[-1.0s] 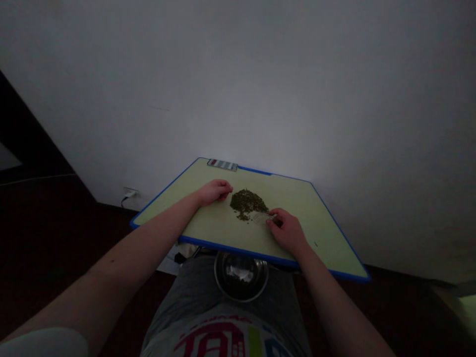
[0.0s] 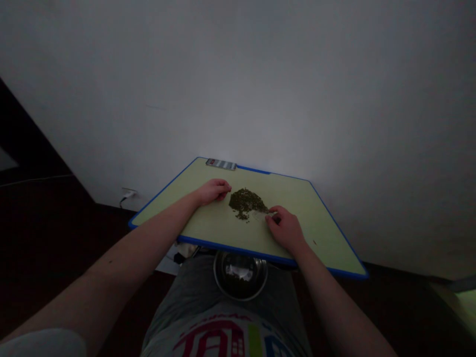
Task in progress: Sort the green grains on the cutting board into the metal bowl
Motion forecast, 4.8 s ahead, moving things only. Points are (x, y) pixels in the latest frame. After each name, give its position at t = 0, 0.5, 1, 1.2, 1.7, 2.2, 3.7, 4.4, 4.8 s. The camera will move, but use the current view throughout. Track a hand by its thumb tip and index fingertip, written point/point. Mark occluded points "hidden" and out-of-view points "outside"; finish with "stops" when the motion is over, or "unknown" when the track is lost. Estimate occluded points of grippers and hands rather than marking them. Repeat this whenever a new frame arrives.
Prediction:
clear plastic protractor: (261, 216) (259, 215) (259, 218) (257, 218) (254, 224) (246, 229) (250, 238) (253, 219) (250, 229)
right hand: (269, 217)/(268, 213) (267, 219)/(265, 213) (267, 221)/(266, 217) (265, 222)/(264, 216) (262, 225)/(260, 219) (253, 229)/(248, 219) (257, 240)/(254, 231) (260, 221)/(257, 213) (258, 229)/(253, 220)

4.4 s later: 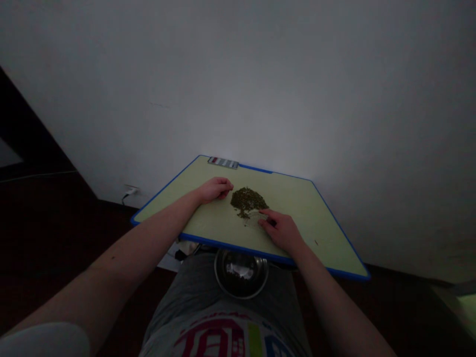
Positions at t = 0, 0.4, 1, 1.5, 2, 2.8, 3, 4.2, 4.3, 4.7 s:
clear plastic protractor: (255, 218) (252, 228) (253, 237) (255, 237) (257, 238) (262, 236) (262, 231) (263, 208) (263, 211) (262, 215)
right hand: (262, 220)/(259, 212) (260, 228)/(255, 219) (260, 239)/(256, 230) (262, 240)/(258, 232) (264, 240)/(260, 233) (269, 238)/(269, 236) (270, 235)/(270, 236) (270, 213)/(264, 208) (271, 214)/(265, 209) (271, 217)/(265, 213)

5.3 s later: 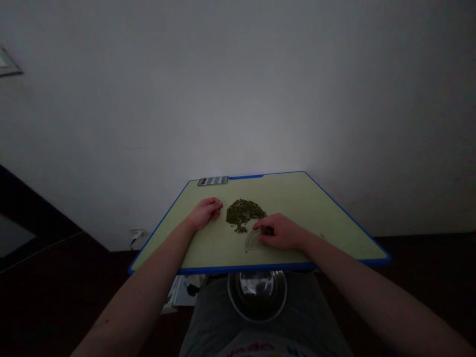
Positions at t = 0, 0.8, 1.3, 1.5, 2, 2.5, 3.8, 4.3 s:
clear plastic protractor: (255, 239) (254, 251) (253, 253) (253, 253) (255, 226) (255, 220) (254, 230) (252, 240)
right hand: (262, 238)/(253, 231) (260, 252)/(250, 242) (262, 257)/(249, 243) (262, 256)/(250, 246) (260, 232)/(252, 220) (263, 225)/(252, 219) (262, 230)/(250, 226) (260, 240)/(248, 233)

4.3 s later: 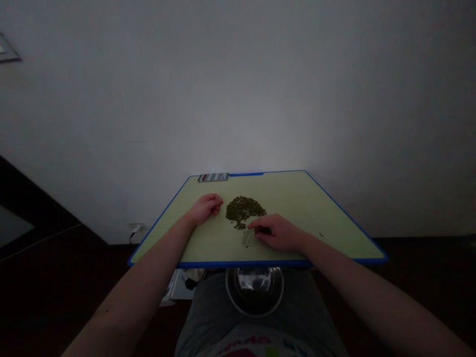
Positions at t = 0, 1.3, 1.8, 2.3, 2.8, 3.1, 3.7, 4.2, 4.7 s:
clear plastic protractor: (252, 236) (254, 245) (252, 222) (250, 235) (252, 246) (252, 249) (256, 249) (253, 227) (254, 222)
right hand: (260, 236)/(248, 229) (260, 245)/(249, 238) (259, 223)/(249, 216) (256, 234)/(246, 226) (258, 244)/(247, 238) (259, 246)/(247, 240) (264, 250)/(254, 244) (262, 232)/(254, 225) (262, 224)/(254, 217)

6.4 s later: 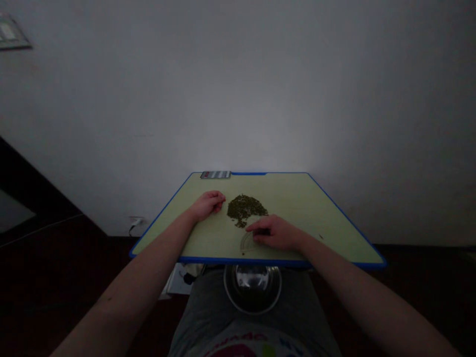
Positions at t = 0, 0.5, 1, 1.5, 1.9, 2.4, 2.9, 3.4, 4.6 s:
clear plastic protractor: (251, 241) (252, 246) (253, 245) (255, 247) (256, 220) (254, 222) (255, 221) (257, 216) (252, 214)
right hand: (256, 239)/(246, 231) (259, 244)/(248, 237) (260, 242)/(249, 236) (261, 245)/(250, 239) (263, 222)/(257, 215) (262, 225)/(254, 218) (262, 223)/(256, 216) (263, 220)/(257, 213) (260, 216)/(252, 209)

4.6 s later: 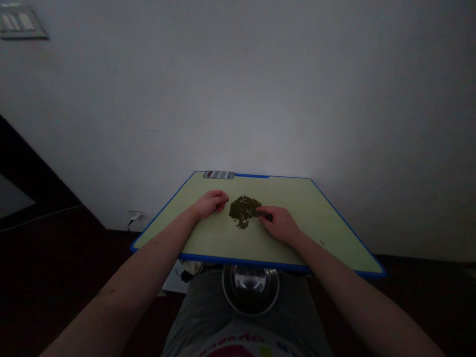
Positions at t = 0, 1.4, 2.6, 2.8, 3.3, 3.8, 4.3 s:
clear plastic protractor: (255, 215) (254, 227) (250, 246) (252, 247) (253, 240) (255, 247) (256, 221)
right hand: (263, 218)/(255, 211) (262, 227)/(253, 220) (256, 244)/(245, 237) (258, 245)/(248, 238) (261, 240)/(251, 232) (262, 245)/(252, 239) (264, 224)/(257, 217)

